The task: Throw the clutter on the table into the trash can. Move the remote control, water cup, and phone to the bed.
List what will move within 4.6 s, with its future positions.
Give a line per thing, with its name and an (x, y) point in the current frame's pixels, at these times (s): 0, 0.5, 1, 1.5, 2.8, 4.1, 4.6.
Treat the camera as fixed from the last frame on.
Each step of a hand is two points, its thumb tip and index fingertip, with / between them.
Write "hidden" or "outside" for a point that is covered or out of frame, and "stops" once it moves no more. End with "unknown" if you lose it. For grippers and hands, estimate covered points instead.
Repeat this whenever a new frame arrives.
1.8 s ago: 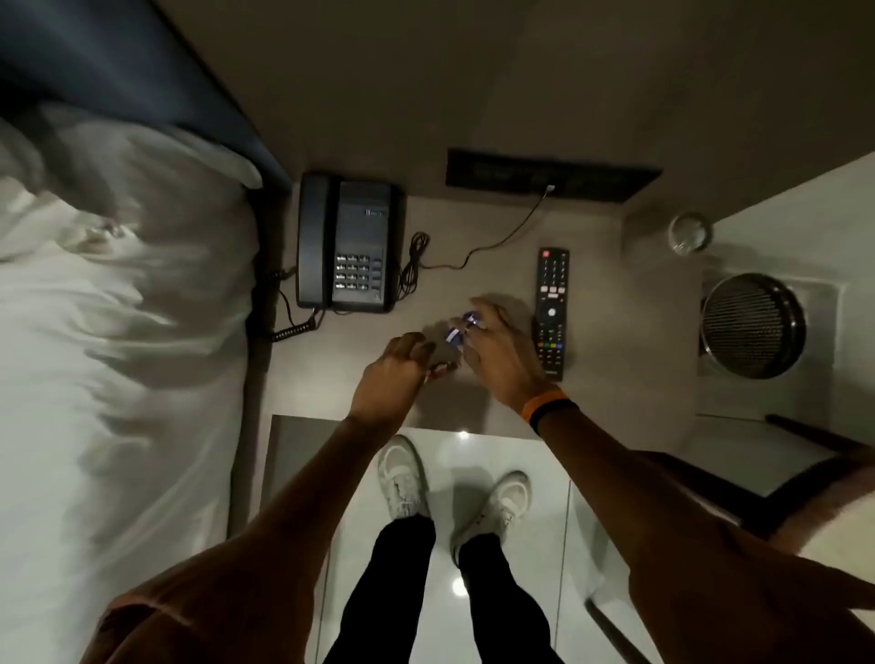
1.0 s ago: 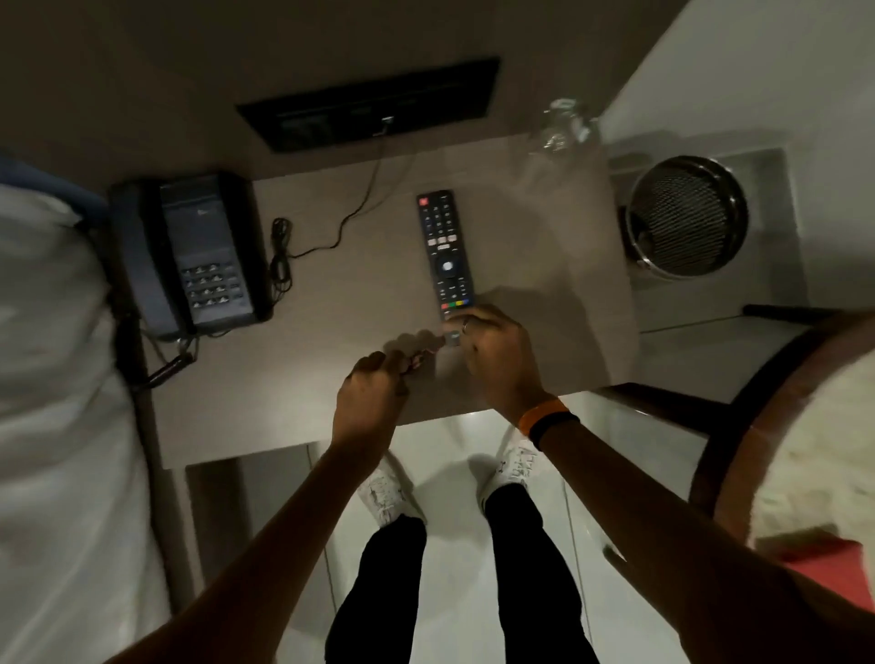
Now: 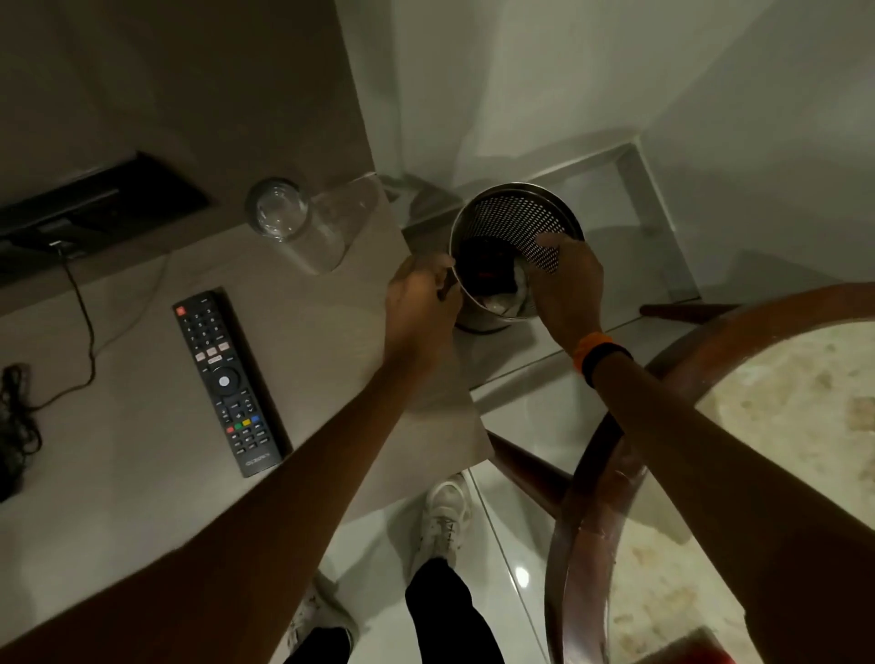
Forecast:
red-brown candy wrapper: (446, 285) (502, 261) stops
black remote control: (227, 382) (226, 371) (228, 360) (11, 554) outside hidden hidden
clear drinking glass: (298, 224) (298, 224) (264, 275) (44, 431) outside hidden hidden
black corded telephone: outside outside outside outside outside (2, 385) outside
left hand: (449, 286)/(450, 269) (262, 387)/(207, 364) (245, 372)/(191, 361) (1, 579)/outside outside outside outside
right hand: (538, 268)/(543, 240) (298, 287)/(332, 209) (240, 315)/(249, 279) (3, 508)/(35, 432) outside outside outside

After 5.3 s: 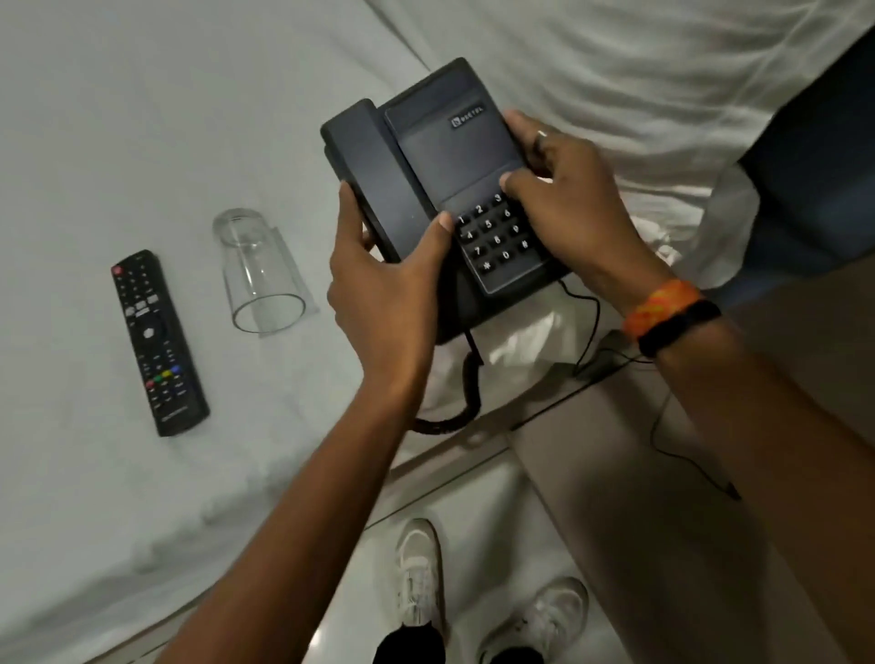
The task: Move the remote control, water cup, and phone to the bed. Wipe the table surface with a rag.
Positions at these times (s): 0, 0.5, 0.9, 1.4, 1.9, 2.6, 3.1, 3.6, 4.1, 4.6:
black corded telephone: (440, 199) (422, 197) (400, 200) stops
red cleaning rag: hidden hidden hidden outside outside outside (628, 525) (619, 476) (645, 502) (670, 527)
left hand: (445, 209)/(383, 164) (425, 206)/(360, 175) (632, 407)/(622, 335) outside outside outside (553, 469)/(568, 444) (570, 468)/(588, 431) unknown
right hand: (508, 180)/(486, 130) (470, 178)/(474, 137) (639, 399)/(689, 355) outside outside outside (605, 517)/(617, 470) (590, 487)/(601, 442) unknown

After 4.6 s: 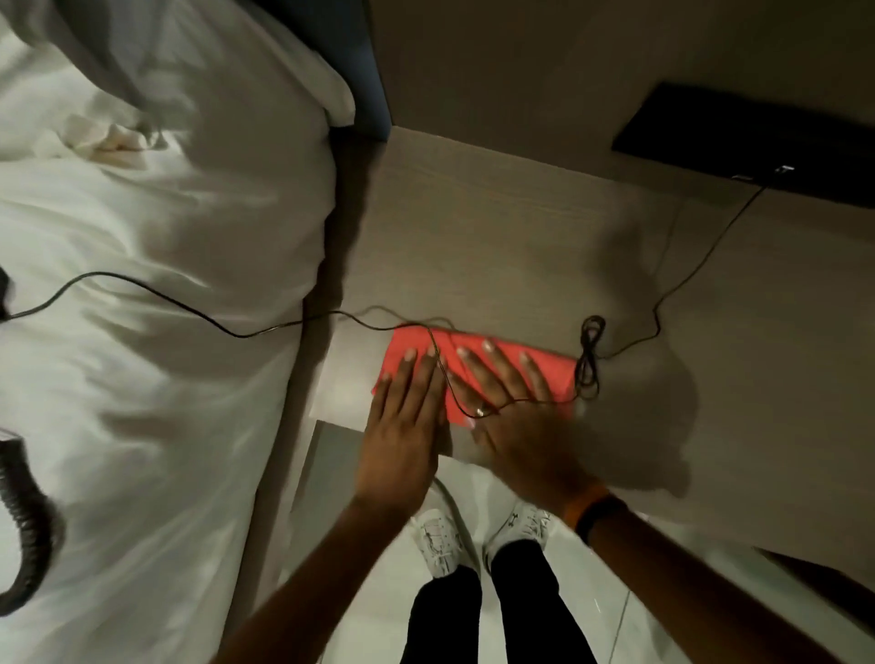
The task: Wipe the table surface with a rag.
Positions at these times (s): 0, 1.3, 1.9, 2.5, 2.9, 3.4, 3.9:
red cleaning rag: (474, 376) (658, 287) (666, 433) (865, 261) (831, 396) (859, 503) outside
left hand: (430, 440)/(431, 377) (597, 318)/(594, 267) (574, 495)/(595, 429) (769, 294)/(762, 237) (712, 431)/(720, 386) (724, 527)/(752, 488) (841, 297)/(862, 264)
right hand: (477, 434)/(456, 386) (621, 321)/(616, 271) (642, 462)/(617, 419) (799, 298)/(777, 252) (757, 432)/(752, 378) (820, 530)/(787, 474) outside

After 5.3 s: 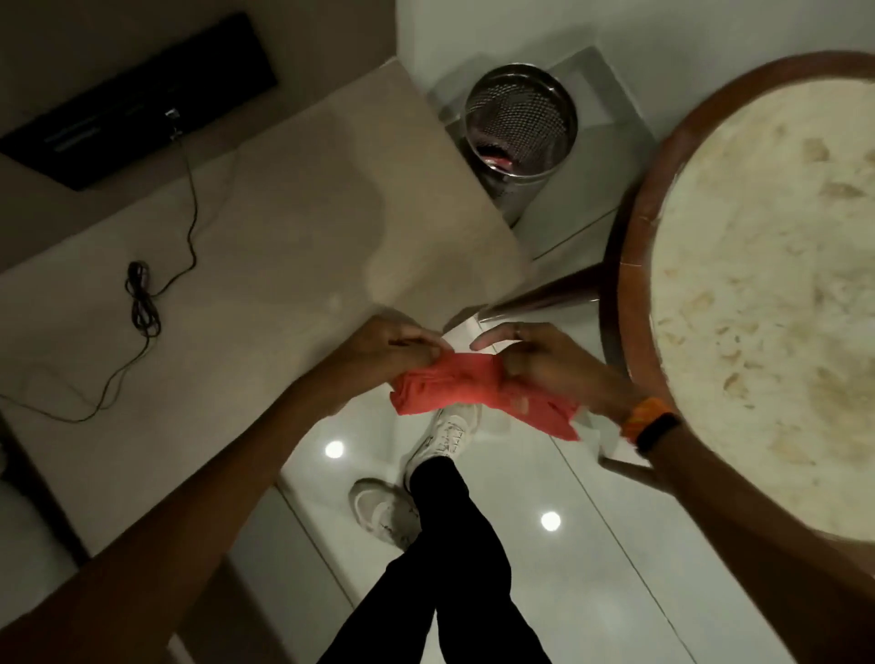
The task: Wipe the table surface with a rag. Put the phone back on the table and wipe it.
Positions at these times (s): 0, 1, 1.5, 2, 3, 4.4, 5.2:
black corded telephone: hidden hidden hidden outside outside (30, 324) (36, 328)
red cleaning rag: (481, 387) (760, 353) (722, 340) stops
left hand: (440, 355)/(455, 354) (649, 314)/(659, 263) (222, 358)/(160, 332) outside outside outside (312, 343)/(303, 302)
right hand: (503, 372)/(476, 362) (710, 349)/(733, 298) (271, 327)/(249, 259) outside outside (118, 325)/(96, 275) (341, 321)/(340, 274)

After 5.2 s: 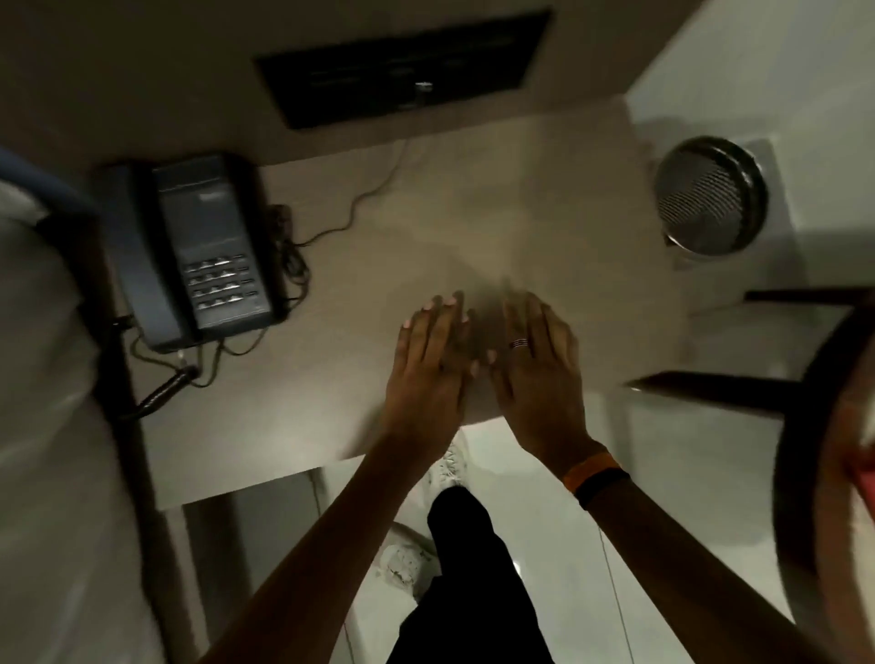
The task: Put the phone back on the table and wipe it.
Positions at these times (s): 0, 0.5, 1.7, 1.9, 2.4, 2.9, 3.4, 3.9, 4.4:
black corded telephone: (195, 251) (195, 251) (195, 251) (195, 251) (195, 251) (195, 251) (195, 251) (209, 247) (219, 243)
red cleaning rag: outside outside (154, 269) (141, 207) (151, 200) (192, 298) (131, 212) (189, 223) (231, 258)
left hand: (468, 365)/(462, 316) (830, 489)/(860, 421) (101, 306)/(83, 273) (154, 305)/(84, 213) (191, 336)/(88, 217) (177, 373)/(148, 345) (171, 276)/(73, 191) (204, 344)/(112, 208) (202, 340)/(132, 227)
right hand: (498, 351)/(515, 302) outside (166, 265)/(126, 217) (130, 258)/(68, 153) (173, 331)/(93, 180) (179, 344)/(119, 295) (161, 205)/(111, 148) (221, 252)/(169, 212) (261, 275)/(204, 236)

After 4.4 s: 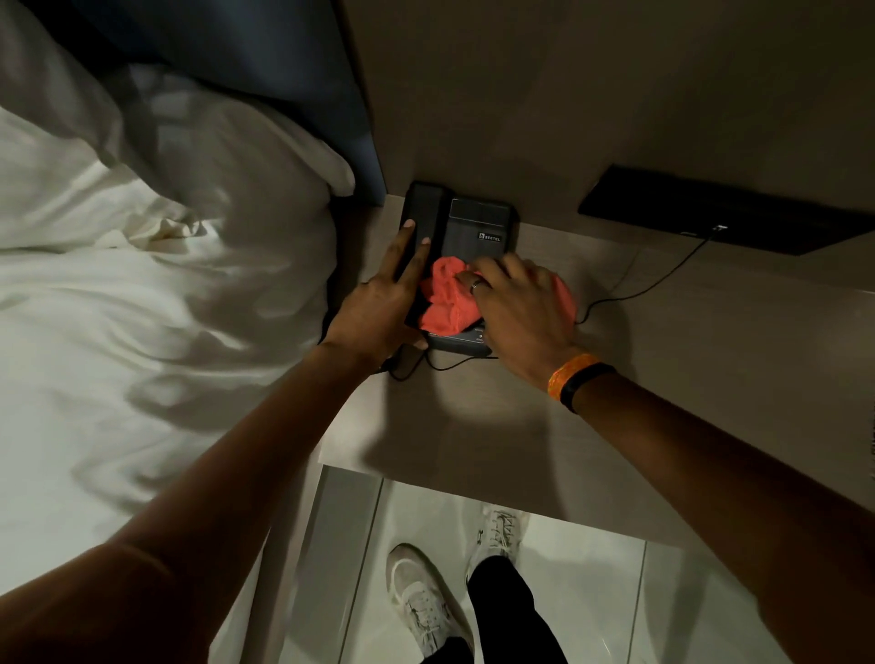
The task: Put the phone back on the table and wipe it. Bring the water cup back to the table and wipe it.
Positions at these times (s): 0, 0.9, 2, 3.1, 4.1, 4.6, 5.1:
clear drinking glass: hidden hidden hidden outside (492, 444) (511, 428) (505, 414)
red cleaning rag: (489, 297) (504, 394) (578, 474) hidden (565, 494) (557, 450) (525, 435)
left hand: (419, 344)/(422, 238) (414, 398)/(416, 342) (556, 506)/(568, 452) outside (503, 442)/(459, 394) (526, 410)/(509, 403) (499, 393)/(501, 375)
right hand: (496, 316)/(468, 267) (489, 404)/(462, 364) (579, 499)/(588, 439) outside (556, 480)/(549, 428) (566, 433)/(566, 402) (546, 424)/(541, 393)

